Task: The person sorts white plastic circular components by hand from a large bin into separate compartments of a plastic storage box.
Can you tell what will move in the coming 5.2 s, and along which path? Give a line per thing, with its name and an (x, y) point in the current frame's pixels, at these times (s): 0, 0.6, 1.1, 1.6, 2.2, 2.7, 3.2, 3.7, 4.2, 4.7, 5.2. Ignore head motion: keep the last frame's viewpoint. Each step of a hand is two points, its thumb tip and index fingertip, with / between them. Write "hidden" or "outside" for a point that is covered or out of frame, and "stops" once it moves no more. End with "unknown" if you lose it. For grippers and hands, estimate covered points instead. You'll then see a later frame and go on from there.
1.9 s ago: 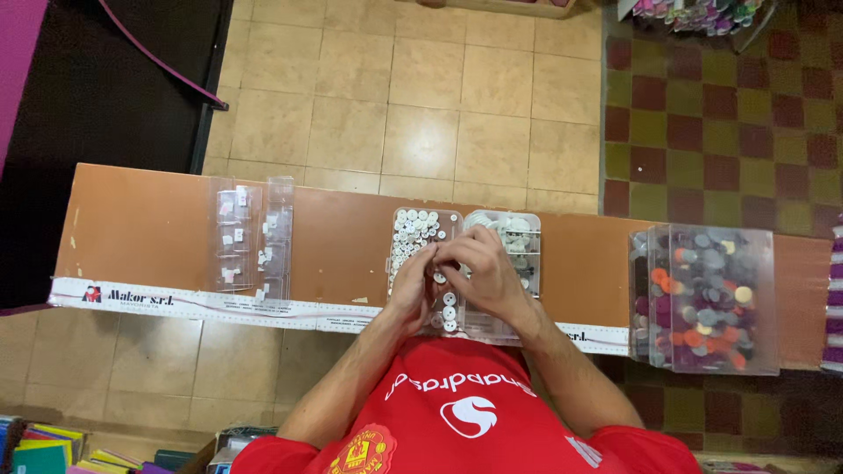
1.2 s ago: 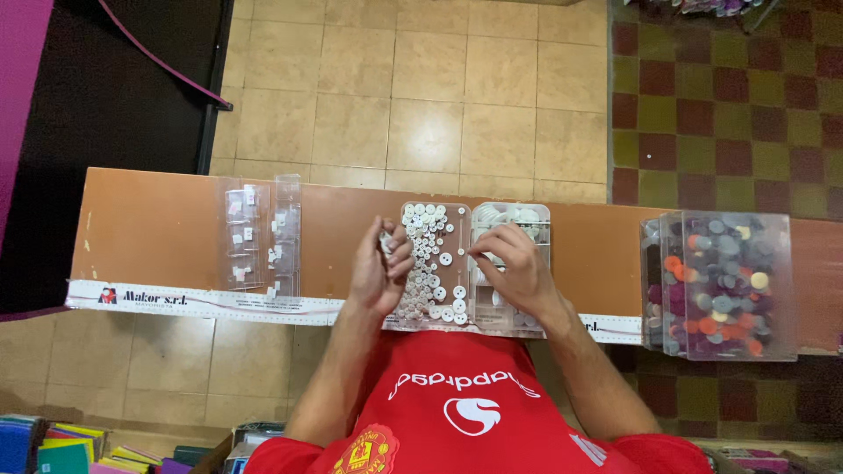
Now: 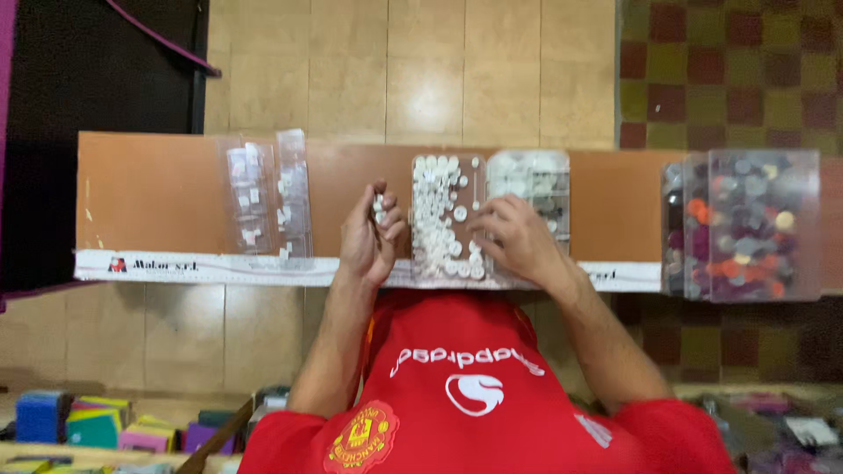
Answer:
handful of white buttons: (379, 208) (388, 217) (389, 222) (391, 217) (403, 213) (405, 204) (433, 205) (442, 206) hidden hidden hidden
large white button: (460, 213) (460, 213) (460, 213) (460, 213) (460, 211) (461, 209) (462, 190) (452, 198) hidden hidden hidden
left hand: (369, 187)/(382, 181) (379, 198)/(391, 193) (383, 201)/(394, 195) (385, 196)/(396, 191) (399, 189)/(408, 186) (400, 182)/(411, 178) (425, 184)/(436, 182) (437, 188)/(451, 187) (451, 196)/(465, 188) (430, 197)/(449, 196) (422, 209)/(436, 207)
right hand: (474, 235)/(475, 227) (474, 258)/(475, 234) (477, 261)/(473, 238) (475, 243)/(475, 229) (464, 234)/(468, 227) (471, 218)/(471, 214) (457, 200)/(453, 191) (448, 209)/(450, 203) (445, 216)/(461, 207) (434, 228)/(445, 219) (429, 233)/(432, 229)

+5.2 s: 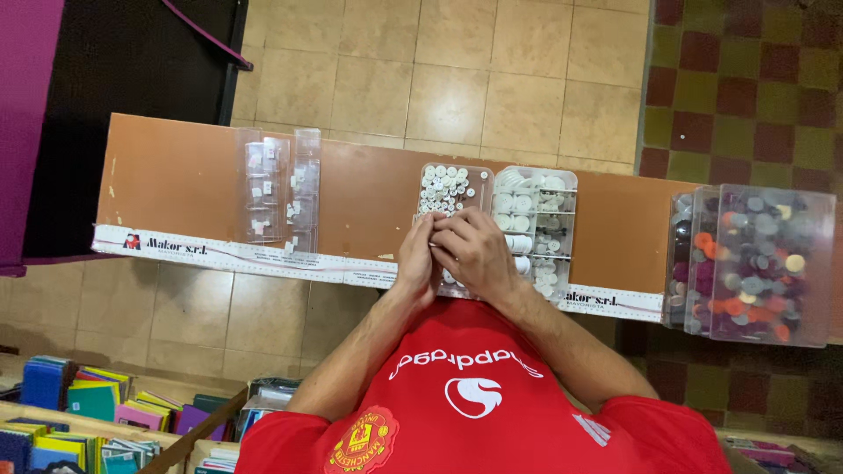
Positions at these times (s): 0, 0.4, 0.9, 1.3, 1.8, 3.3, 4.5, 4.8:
handful of white buttons: hidden (421, 236) (387, 223) (395, 220) (387, 214) (421, 217) (384, 217) (417, 233)
large white button: hidden hidden (461, 223) (459, 225) hidden (431, 223) hidden hidden
left hand: (427, 219)/(441, 218) (414, 209)/(430, 214) (376, 192)/(397, 200) (388, 190)/(409, 195) (385, 188)/(398, 195) (405, 191)/(424, 190) (381, 187)/(389, 200) (406, 198)/(423, 206)
right hand: (430, 243)/(433, 240) (421, 255)/(427, 241) (478, 251)/(486, 234) (470, 237)/(466, 223) (462, 223)/(463, 228) (429, 232)/(438, 227) (454, 253)/(454, 242) (435, 243)/(433, 230)

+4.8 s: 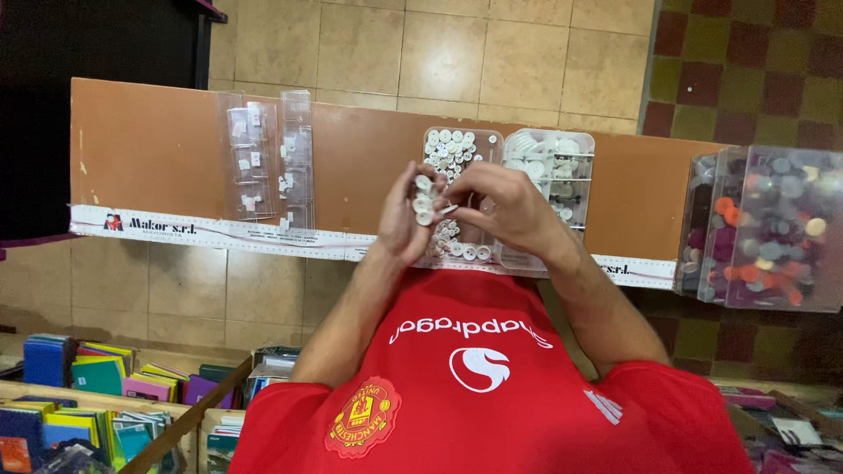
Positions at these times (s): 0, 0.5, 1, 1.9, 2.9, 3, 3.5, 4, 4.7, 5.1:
handful of white buttons: (423, 201) (436, 205) (416, 201) (436, 205) (356, 158) (361, 162) (443, 194) (474, 207) (456, 217) (479, 229)
large white button: (448, 209) (440, 192) hidden hidden hidden hidden hidden hidden hidden hidden
large white button: hidden hidden hidden hidden hidden hidden (549, 213) (539, 251) hidden hidden
left hand: (410, 163)/(428, 171) (430, 167)/(450, 176) (415, 167)/(428, 174) (432, 171)/(448, 179) (350, 126)/(363, 147) (348, 127)/(364, 151) (439, 150)/(450, 183) (474, 163)/(482, 197) (470, 173)/(464, 209) (505, 210)/(493, 237)
right hand: (446, 213)/(443, 199) (440, 199)/(444, 184) (466, 245)/(464, 243) (460, 217)/(457, 207) (484, 250)/(482, 240) (482, 253)/(481, 241) (546, 215)/(553, 207) (539, 252)/(542, 246) (535, 250)/(543, 251) (490, 252)/(505, 249)

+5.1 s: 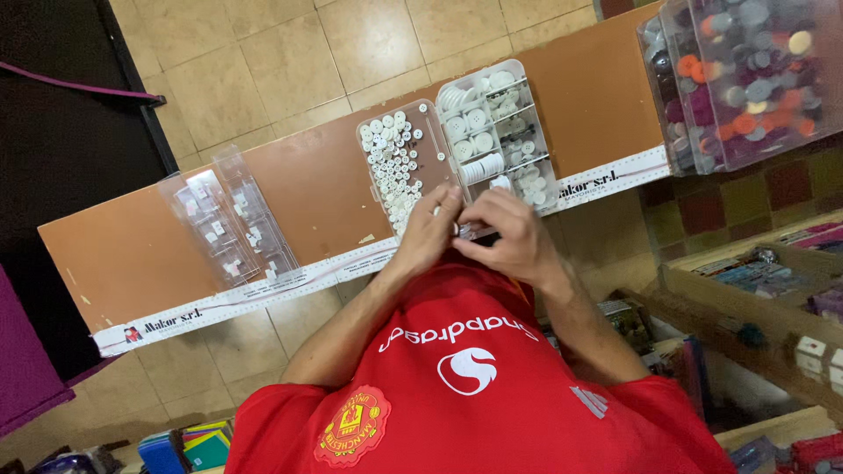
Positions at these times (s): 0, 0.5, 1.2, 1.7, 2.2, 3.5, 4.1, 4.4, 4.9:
clear compartment box with hinged lid: (458, 158) (458, 158) (456, 161) (415, 135) stops
handful of white buttons: (437, 212) (435, 198) (430, 177) (413, 167) hidden (394, 166) (414, 179) (421, 178) (379, 171)
large white button: (456, 229) (509, 197) (461, 188) stops
large white button: hidden hidden hidden hidden hidden (466, 170) (439, 183) (438, 186) (437, 191)
left hand: (453, 183)/(455, 213) (462, 152)/(472, 181) (407, 136)/(427, 162) (393, 119)/(412, 149) (438, 131)/(460, 161) (398, 138)/(412, 135) (439, 149)/(452, 136) (453, 151)/(466, 132) (396, 138)/(418, 127)
right hand: (454, 231)/(466, 223) (510, 199)/(516, 191) (506, 218)/(510, 128) (464, 203)/(470, 104) (461, 179)/(467, 150) (467, 173)/(470, 160) (446, 180)/(449, 157) (448, 183)/(450, 161) (466, 173)/(467, 163)

